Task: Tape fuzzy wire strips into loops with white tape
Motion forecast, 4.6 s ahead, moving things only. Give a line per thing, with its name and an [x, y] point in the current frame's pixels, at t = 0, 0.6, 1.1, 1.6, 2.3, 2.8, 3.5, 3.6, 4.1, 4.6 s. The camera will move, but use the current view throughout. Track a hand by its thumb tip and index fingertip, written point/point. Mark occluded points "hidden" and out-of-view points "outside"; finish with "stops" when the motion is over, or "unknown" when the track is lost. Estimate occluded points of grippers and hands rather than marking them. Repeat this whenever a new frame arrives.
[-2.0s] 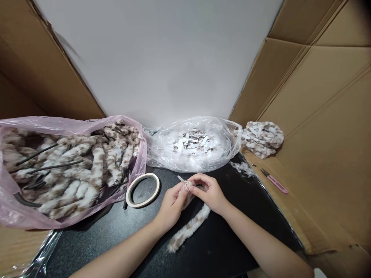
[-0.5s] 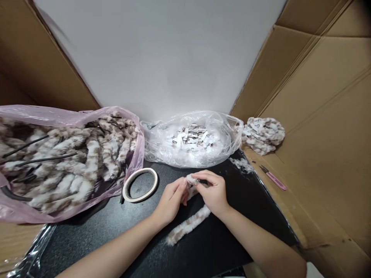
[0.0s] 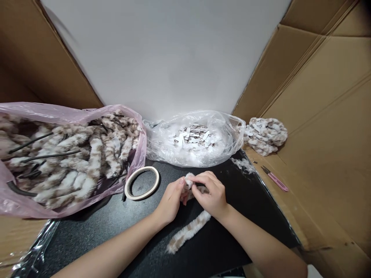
fuzzy white and brown wire strip: [205, 215] [210, 216] [196, 219] [196, 219] [193, 229] [186, 252] [169, 190] [177, 185] [165, 197] [167, 196]
roll of white tape: [143, 183] [143, 183] [143, 183] [143, 183] [143, 183] [141, 185] [190, 146] [196, 141] [188, 155] [188, 152]
left hand: [186, 179]/[189, 193] [191, 184]/[190, 197] [190, 183]/[178, 200] [190, 185]/[186, 186] [191, 201]/[191, 220] [170, 223]/[156, 262] [178, 164]/[189, 153] [190, 160]/[194, 157] [184, 155]/[184, 169] [186, 164]/[185, 169]
right hand: [196, 183]/[188, 181] [194, 185]/[183, 182] [192, 189]/[181, 181] [191, 189]/[180, 188] [188, 197]/[184, 192] [161, 191]/[154, 187] [215, 128]/[209, 142] [214, 126]/[209, 142] [192, 149]/[192, 154] [202, 136]/[198, 139]

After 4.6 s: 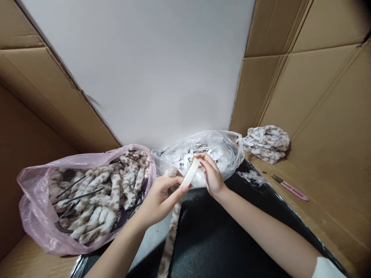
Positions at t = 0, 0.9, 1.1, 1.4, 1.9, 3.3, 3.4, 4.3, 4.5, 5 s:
fuzzy white and brown wire strip: [174, 220] [169, 229] [168, 230] [166, 231] [166, 228] [166, 230] [166, 230] [160, 228] [156, 228] [155, 233]
roll of white tape: [190, 175] [180, 170] [179, 171] [178, 173] [187, 181] [185, 183] [184, 184] [166, 184] [169, 181] [176, 183]
left hand: [187, 187]/[189, 192] [185, 182]/[181, 190] [185, 183]/[182, 188] [187, 186]/[182, 190] [189, 187]/[178, 201] [188, 193]/[180, 203] [188, 194]/[180, 204] [179, 185]/[171, 196] [179, 182]/[168, 196] [183, 190]/[170, 201]
right hand: [199, 159]/[196, 162] [191, 176]/[195, 169] [190, 177]/[193, 172] [192, 174]/[194, 173] [197, 176]/[201, 168] [196, 174]/[194, 162] [192, 183]/[194, 180] [218, 170]/[222, 179] [214, 168]/[222, 170] [192, 189]/[182, 179]

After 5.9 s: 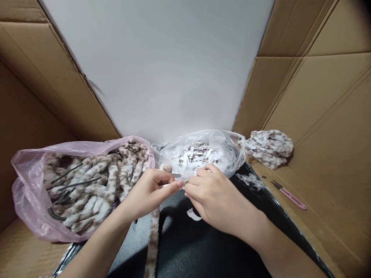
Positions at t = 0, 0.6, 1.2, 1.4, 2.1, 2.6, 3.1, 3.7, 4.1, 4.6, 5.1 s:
fuzzy white and brown wire strip: [154, 225] [142, 240] [130, 214] [142, 243] [170, 219] [170, 221] [171, 221] [171, 220] [169, 222] stops
roll of white tape: [172, 182] [161, 187] [173, 200] [174, 205] stops
torn piece of white tape: [194, 214] [211, 210] [234, 135] [246, 123] [198, 152] [193, 153] [194, 154] [197, 152] [197, 151] [190, 160] [195, 202]
left hand: [183, 181]/[167, 197] [167, 186]/[150, 202] [189, 201]/[177, 210] [188, 186]/[173, 203] [188, 170]/[185, 179] [191, 176]/[185, 184] [190, 177]/[186, 179] [193, 178]/[184, 180] [185, 175]/[177, 179] [183, 177]/[176, 182] [186, 179]/[179, 178]
right hand: [191, 192]/[192, 201] [209, 192]/[224, 207] [228, 154]/[229, 152] [223, 157]/[229, 126] [192, 181]/[196, 147] [192, 185]/[192, 151] [194, 182]/[194, 152] [199, 169]/[202, 147] [202, 168]/[203, 149] [187, 186]/[195, 149] [185, 187]/[197, 197]

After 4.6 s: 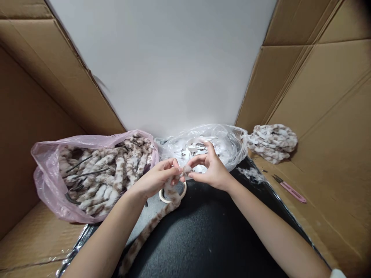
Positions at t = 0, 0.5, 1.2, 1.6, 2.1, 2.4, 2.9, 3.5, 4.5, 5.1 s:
fuzzy white and brown wire strip: [168, 208] [168, 209] [166, 206] [165, 206] [157, 214] [152, 231] [152, 240] [155, 233] [170, 222] [178, 214]
torn piece of white tape: [190, 153] [195, 191] [198, 188] [198, 189] [190, 190] [194, 202] [194, 205] [199, 188] [200, 161] [195, 163]
left hand: [184, 169]/[177, 173] [187, 170]/[180, 169] [187, 166]/[185, 166] [186, 166]/[188, 166] [188, 171]/[190, 171] [200, 187]/[204, 191] [201, 195]/[203, 195] [197, 193]/[203, 194] [197, 186]/[203, 188] [198, 179]/[195, 184]
right hand: [188, 177]/[195, 142] [185, 178]/[197, 187] [185, 171]/[197, 181] [186, 170]/[202, 180] [186, 178]/[194, 184] [203, 156]/[199, 158] [191, 177]/[197, 183] [191, 186]/[186, 183] [196, 170]/[201, 153] [195, 170]/[201, 152]

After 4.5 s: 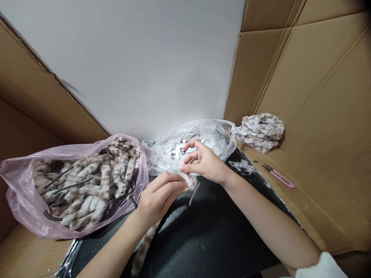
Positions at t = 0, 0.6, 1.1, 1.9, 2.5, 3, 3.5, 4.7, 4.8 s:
fuzzy white and brown wire strip: [152, 230] [160, 220] [156, 222] [160, 223] [136, 255] [145, 238] [152, 230] [150, 236] [149, 236]
torn piece of white tape: [183, 161] [178, 163] [174, 171] [173, 183] [185, 195] [183, 189] [180, 166] [179, 169] [178, 169]
left hand: [181, 187]/[188, 189] [183, 179]/[181, 185] [174, 176]/[171, 175] [167, 182]/[165, 195] [178, 189]/[177, 192] [178, 184]/[184, 182] [182, 185]/[188, 184] [178, 177]/[178, 184] [178, 177]/[177, 189]
right hand: [178, 171]/[185, 152] [178, 171]/[182, 152] [176, 179]/[179, 163] [181, 185]/[176, 176] [172, 172]/[177, 179] [177, 174]/[180, 178] [179, 176]/[183, 158] [178, 177]/[180, 168] [176, 178]/[178, 169]

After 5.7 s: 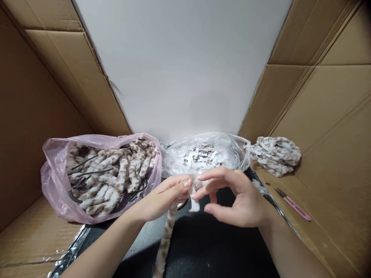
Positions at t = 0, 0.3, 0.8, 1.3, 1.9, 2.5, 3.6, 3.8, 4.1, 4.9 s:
fuzzy white and brown wire strip: [171, 219] [176, 220] [177, 220] [175, 221] [186, 217] [188, 220] [186, 230] [186, 233] [186, 239] [189, 239]
torn piece of white tape: [194, 202] [184, 184] [188, 181] [185, 171] [193, 180] [193, 176] [194, 180] [194, 179] [197, 183] [194, 187]
left hand: [194, 181]/[188, 199] [193, 178]/[188, 200] [192, 185]/[191, 194] [192, 176]/[188, 188] [195, 187]/[197, 188] [197, 184]/[191, 185] [197, 179]/[192, 183] [198, 186]/[193, 185] [193, 186]/[199, 188] [196, 189]/[194, 190]
right hand: [207, 204]/[197, 177] [199, 192]/[191, 183] [200, 181]/[197, 184] [196, 187]/[197, 189] [196, 181]/[203, 183] [199, 183]/[201, 181] [203, 183]/[198, 183] [200, 183]/[199, 180] [196, 184]/[199, 185] [196, 188]/[197, 190]

